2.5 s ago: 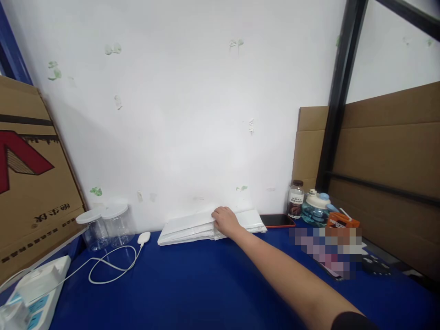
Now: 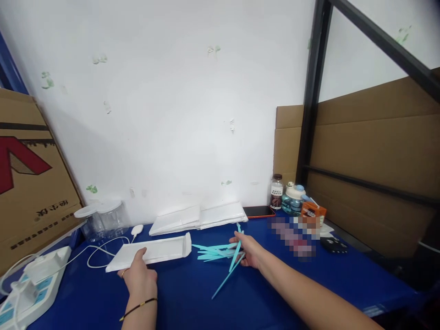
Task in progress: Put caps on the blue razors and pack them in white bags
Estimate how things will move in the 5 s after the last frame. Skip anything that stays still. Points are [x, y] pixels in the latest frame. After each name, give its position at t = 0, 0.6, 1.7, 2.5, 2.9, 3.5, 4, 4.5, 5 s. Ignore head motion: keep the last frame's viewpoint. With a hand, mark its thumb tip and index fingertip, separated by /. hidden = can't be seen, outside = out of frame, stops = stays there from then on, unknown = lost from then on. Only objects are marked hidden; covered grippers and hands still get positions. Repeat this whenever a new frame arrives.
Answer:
blue razor: [236, 255] [251, 251] [208, 228] stops
blue razor: hidden [237, 243] [237, 243] [225, 236] [212, 232] [209, 233] [209, 233] hidden hidden
right hand: [235, 232]/[231, 242] [244, 230]/[244, 242] [243, 229]/[245, 229] [228, 224]/[229, 227] [244, 220]/[245, 224] [237, 246]/[238, 245] [238, 241]/[237, 243] [231, 238]/[231, 244] [235, 259]/[235, 253]

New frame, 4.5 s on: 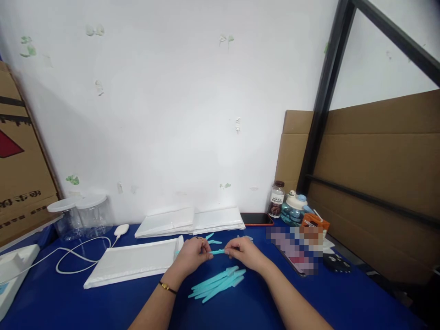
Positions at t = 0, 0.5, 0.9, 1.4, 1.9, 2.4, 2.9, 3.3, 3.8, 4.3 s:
left hand: [210, 256]/[207, 255] [211, 255]/[209, 252] [209, 253]/[209, 256] [214, 261]/[212, 258] [198, 245]/[199, 243] [216, 280]/[214, 275] [211, 256]/[209, 255] [199, 247]/[199, 239] [217, 271]/[216, 273] [214, 275]/[213, 261]
right hand: [227, 249]/[227, 255] [231, 275]/[230, 267] [232, 252]/[235, 252] [228, 269]/[228, 262] [240, 242]/[240, 241] [228, 276]/[228, 270] [226, 256]/[224, 253] [240, 242]/[239, 240] [235, 271]/[235, 267] [241, 239]/[240, 237]

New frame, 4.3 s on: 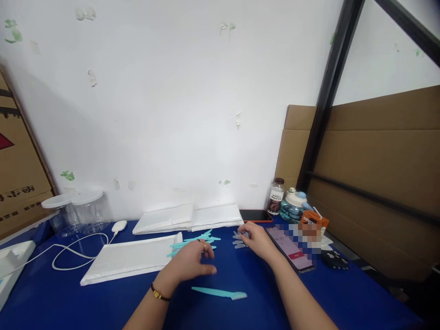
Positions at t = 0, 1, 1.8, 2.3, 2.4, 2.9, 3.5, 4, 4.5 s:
blue razor: [220, 293] [205, 239] [213, 248] [213, 249] [213, 249] [212, 246] [213, 247] [218, 278] [218, 298]
clear razor cap: [239, 296] [240, 227] [233, 238] [229, 239] [228, 240] [231, 239] [228, 242] [231, 275] [238, 288]
left hand: [212, 272]/[212, 257] [208, 240]/[207, 247] [215, 248]/[215, 256] [216, 250]/[216, 258] [216, 251]/[216, 259] [213, 249]/[212, 257] [213, 250]/[213, 258] [216, 280]/[215, 279] [197, 254]/[200, 251]
right hand: [240, 236]/[239, 234] [241, 229]/[237, 227] [233, 233]/[232, 237] [231, 236]/[228, 239] [231, 235]/[229, 239] [233, 232]/[232, 237] [231, 236]/[230, 239] [234, 273]/[234, 275] [244, 248]/[241, 248]

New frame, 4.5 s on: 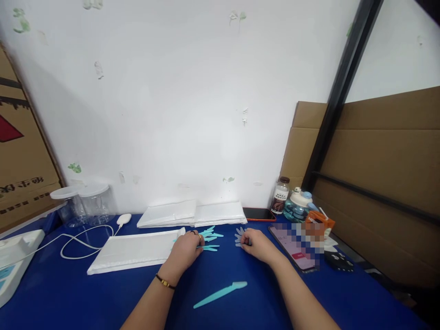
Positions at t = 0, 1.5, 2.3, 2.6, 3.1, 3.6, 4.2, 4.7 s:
blue razor: [203, 247] [213, 243] [218, 262] [212, 256] stops
blue razor: hidden hidden hidden hidden [202, 241] [205, 240] [210, 242] [216, 268]
clear razor cap: [241, 241] [231, 236] [228, 258] [226, 249] stops
clear razor cap: hidden hidden hidden hidden [240, 237] [229, 236] [224, 238] [229, 271]
left hand: [200, 249]/[203, 247] [211, 242]/[210, 246] [218, 262]/[217, 264] [199, 247]/[201, 244] [200, 244]/[200, 246] [211, 239]/[210, 243] [213, 241]/[212, 245] [211, 252]/[212, 249]
right hand: [246, 246]/[243, 246] [234, 231]/[232, 234] [231, 253]/[230, 256] [250, 234]/[247, 235] [243, 242]/[242, 243] [234, 233]/[231, 232] [230, 237]/[228, 235] [250, 232]/[248, 234]

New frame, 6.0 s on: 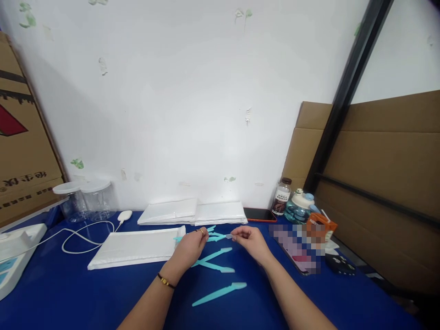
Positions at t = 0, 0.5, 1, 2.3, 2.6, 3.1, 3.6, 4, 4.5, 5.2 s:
blue razor: [208, 239] [208, 239] [208, 239] [215, 265] stops
blue razor: hidden hidden hidden [206, 237] [209, 239] [214, 247] [212, 255] stops
blue razor: hidden hidden hidden hidden hidden hidden [198, 238] [201, 234] [207, 236] [212, 252]
clear razor cap: [230, 237] [230, 233] [230, 236] [231, 263] stops
clear razor cap: hidden hidden hidden [237, 236] [229, 238] [224, 245] [227, 248] [227, 248] [227, 248] hidden
clear razor cap: hidden hidden hidden hidden hidden hidden [253, 233] [255, 234] [236, 235] [223, 249]
left hand: [207, 235]/[206, 242] [207, 234]/[206, 241] [207, 234]/[207, 242] [207, 235]/[207, 240] [210, 236]/[209, 241] [216, 244]/[216, 250] [195, 240]/[196, 236] [198, 233]/[199, 237] [205, 235]/[205, 240] [213, 247]/[214, 252]
right hand: [232, 236]/[232, 235] [235, 231]/[233, 234] [234, 233]/[232, 236] [237, 235]/[237, 239] [231, 237]/[228, 238] [228, 244]/[225, 247] [255, 229]/[252, 228] [261, 238]/[253, 235] [238, 237]/[237, 241] [230, 247]/[227, 250]

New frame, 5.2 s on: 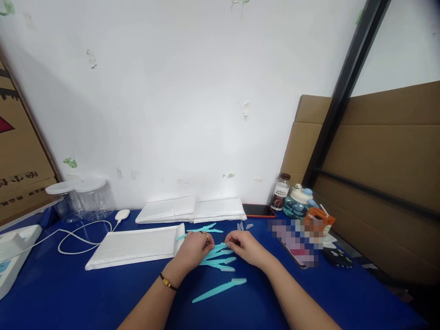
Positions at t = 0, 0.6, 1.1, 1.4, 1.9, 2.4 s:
blue razor: [203, 231] [203, 231] [207, 232] [210, 232] stops
clear razor cap: [240, 226] [238, 228] [229, 233] [233, 238] [234, 227] [233, 228]
left hand: [212, 244]/[213, 249] [196, 237]/[196, 239] [201, 228]/[201, 235] [204, 230]/[204, 236] stops
right hand: [229, 244]/[227, 247] [240, 231]/[238, 231] [232, 235]/[228, 235] [236, 240]/[233, 240] [237, 223]/[239, 222] [235, 225]/[237, 225]

